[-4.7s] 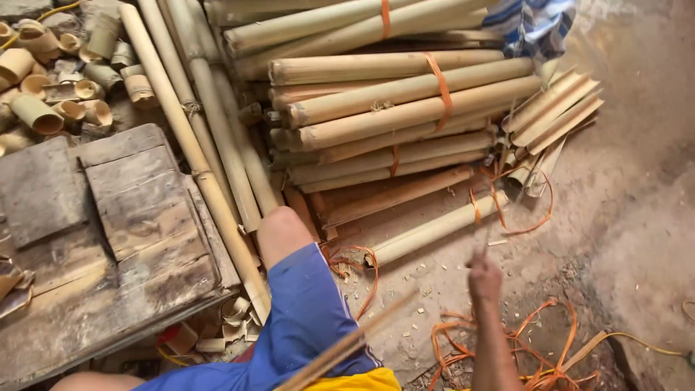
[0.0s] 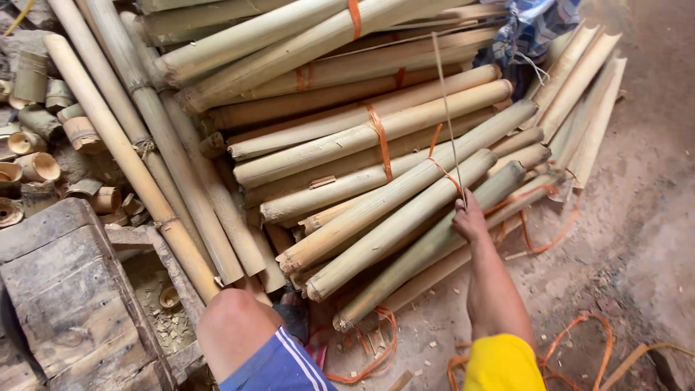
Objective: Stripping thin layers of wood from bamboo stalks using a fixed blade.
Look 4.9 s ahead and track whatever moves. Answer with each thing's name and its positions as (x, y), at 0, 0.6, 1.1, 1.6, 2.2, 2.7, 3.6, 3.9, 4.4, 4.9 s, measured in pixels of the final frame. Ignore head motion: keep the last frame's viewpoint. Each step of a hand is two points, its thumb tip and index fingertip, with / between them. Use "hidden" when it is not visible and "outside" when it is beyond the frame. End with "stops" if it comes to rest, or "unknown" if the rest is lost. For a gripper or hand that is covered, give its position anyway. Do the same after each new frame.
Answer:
wide split bamboo stalk: (407, 187) (407, 187) (407, 187) (407, 187) (423, 183) (358, 261) (222, 379) (211, 378) (195, 384) (186, 380)
long thin bamboo strip: (448, 119) hidden hidden hidden (478, 297) (468, 317) (250, 334) (303, 363) outside outside
orange plastic string: (443, 168) (589, 191) (567, 272) (548, 343) (586, 353) (586, 353) (586, 353) hidden hidden hidden
right hand: (464, 205)/(466, 190) outside unknown

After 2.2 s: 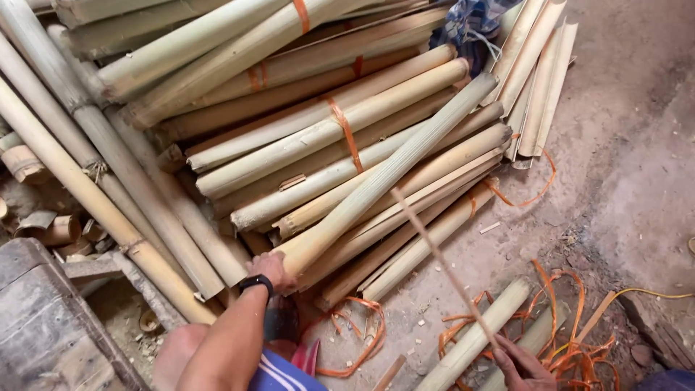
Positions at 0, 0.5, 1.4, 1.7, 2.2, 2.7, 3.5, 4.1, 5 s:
wide split bamboo stalk: (386, 174) (322, 276) outside outside outside outside outside outside outside
long thin bamboo strip: (451, 277) (439, 312) (223, 364) (280, 387) outside stops
thin bamboo measuring strip: (389, 375) (389, 375) (389, 375) (389, 375) outside outside outside (335, 311) (265, 313)
left hand: (290, 277)/(272, 245) outside/(142, 372) outside outside outside outside outside outside outside
right hand: (497, 351)/(503, 337) (405, 354)/(400, 337) outside outside outside outside outside outside outside

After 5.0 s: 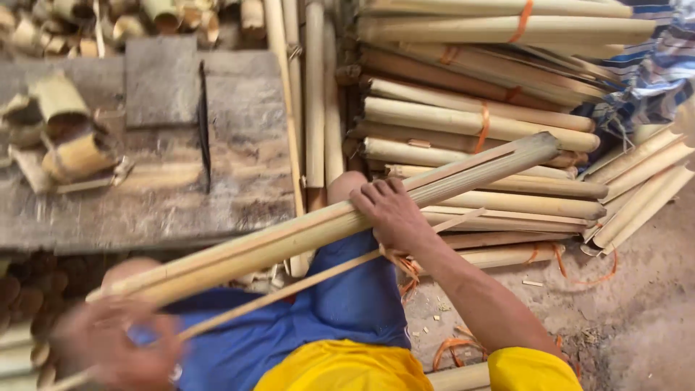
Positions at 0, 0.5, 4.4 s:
wide split bamboo stalk: (326, 226) (342, 211) (324, 190)
long thin bamboo strip: (293, 288) (221, 304) outside
left hand: (195, 301)/(199, 280) (367, 283)/(362, 274) (197, 311)/(166, 276)
right hand: (383, 218)/(356, 194) (378, 226)/(351, 183) (410, 205)/(422, 169)

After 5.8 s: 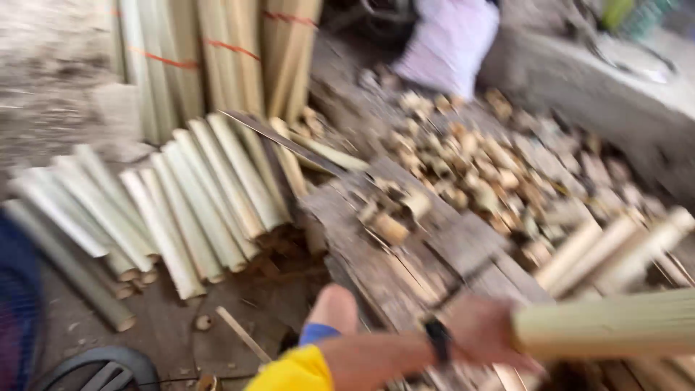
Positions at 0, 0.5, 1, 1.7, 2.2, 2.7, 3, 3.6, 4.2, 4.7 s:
wide split bamboo stalk: (608, 324) (445, 249) (436, 293) (444, 340) (441, 336) (538, 352) (521, 322) (542, 336) (482, 333) (477, 329)
thin bamboo measuring strip: hidden hidden (444, 285) (442, 341) (440, 336) (541, 350) (536, 320) (568, 347) (500, 340) (502, 339)
left hand: (529, 366)/(514, 322) (431, 218)/(444, 204) (421, 273)/(432, 261) (370, 274)/(372, 272) (368, 272)/(368, 268) (477, 320)/(468, 317) (464, 305)/(445, 269) (439, 352)/(460, 354) (466, 350)/(492, 327) (469, 348)/(493, 327)

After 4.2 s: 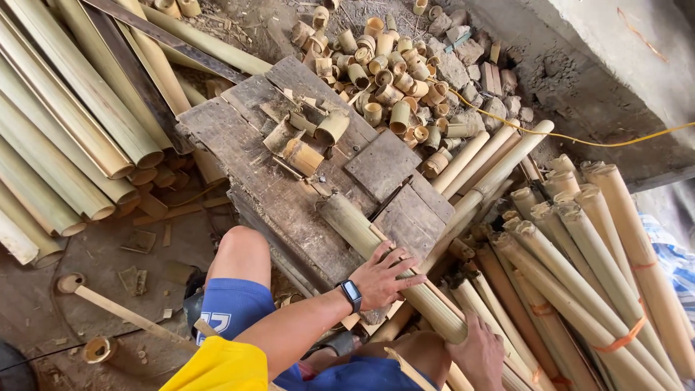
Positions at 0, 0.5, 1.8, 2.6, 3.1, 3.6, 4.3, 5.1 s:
wide split bamboo stalk: (418, 291) (414, 286) (419, 286) (381, 295) (135, 92) (137, 47) stops
narrow split bamboo stalk: hidden hidden hidden hidden hidden hidden outside (364, 300)
thin bamboo measuring strip: (429, 285) (431, 283) hidden hidden hidden (513, 360) (573, 347) (467, 360)
left hand: (398, 298)/(425, 278) (401, 296)/(425, 277) (418, 305)/(422, 263) (334, 277)/(338, 260) (192, 153)/(174, 151) (402, 349)/(420, 331) outside/(453, 363) (273, 219)/(294, 221)
right hand: (446, 343)/(468, 311) (446, 342)/(469, 310) (466, 319)/(482, 343) unknown

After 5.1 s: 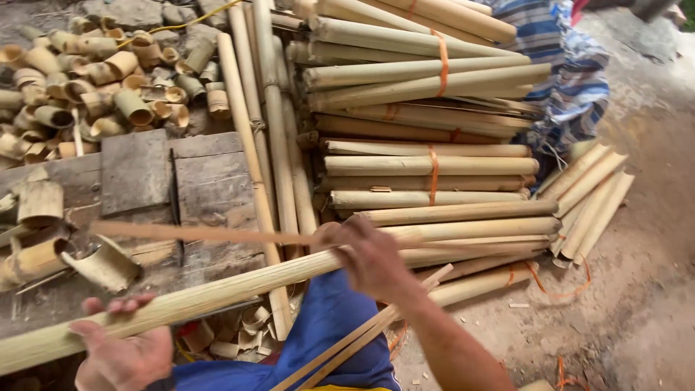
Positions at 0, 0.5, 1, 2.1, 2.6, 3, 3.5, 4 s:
narrow split bamboo stalk: (212, 293) (213, 308) (234, 300) (279, 226) (290, 224) (277, 229) (272, 225) (271, 220)
thin bamboo measuring strip: (304, 240) (225, 298) (246, 289) (278, 218) (288, 219) (277, 222) (275, 218) hidden
curved bamboo offcut: (103, 264) (103, 264) (103, 264) (34, 253) hidden hidden hidden hidden
left hand: (72, 337)/(102, 312) (82, 348)/(115, 331) (114, 336)/(122, 325) (72, 289)/(81, 271) (172, 234)/(158, 208) (242, 248)/(246, 230) (241, 242)/(248, 226) (238, 227)/(247, 220)
right hand: (332, 250)/(326, 237) (233, 300)/(217, 292) (241, 297)/(225, 294) (339, 228)/(332, 216) (338, 223)/(333, 212) (335, 219)/(326, 209) (336, 215)/(329, 206) (316, 213)/(344, 210)

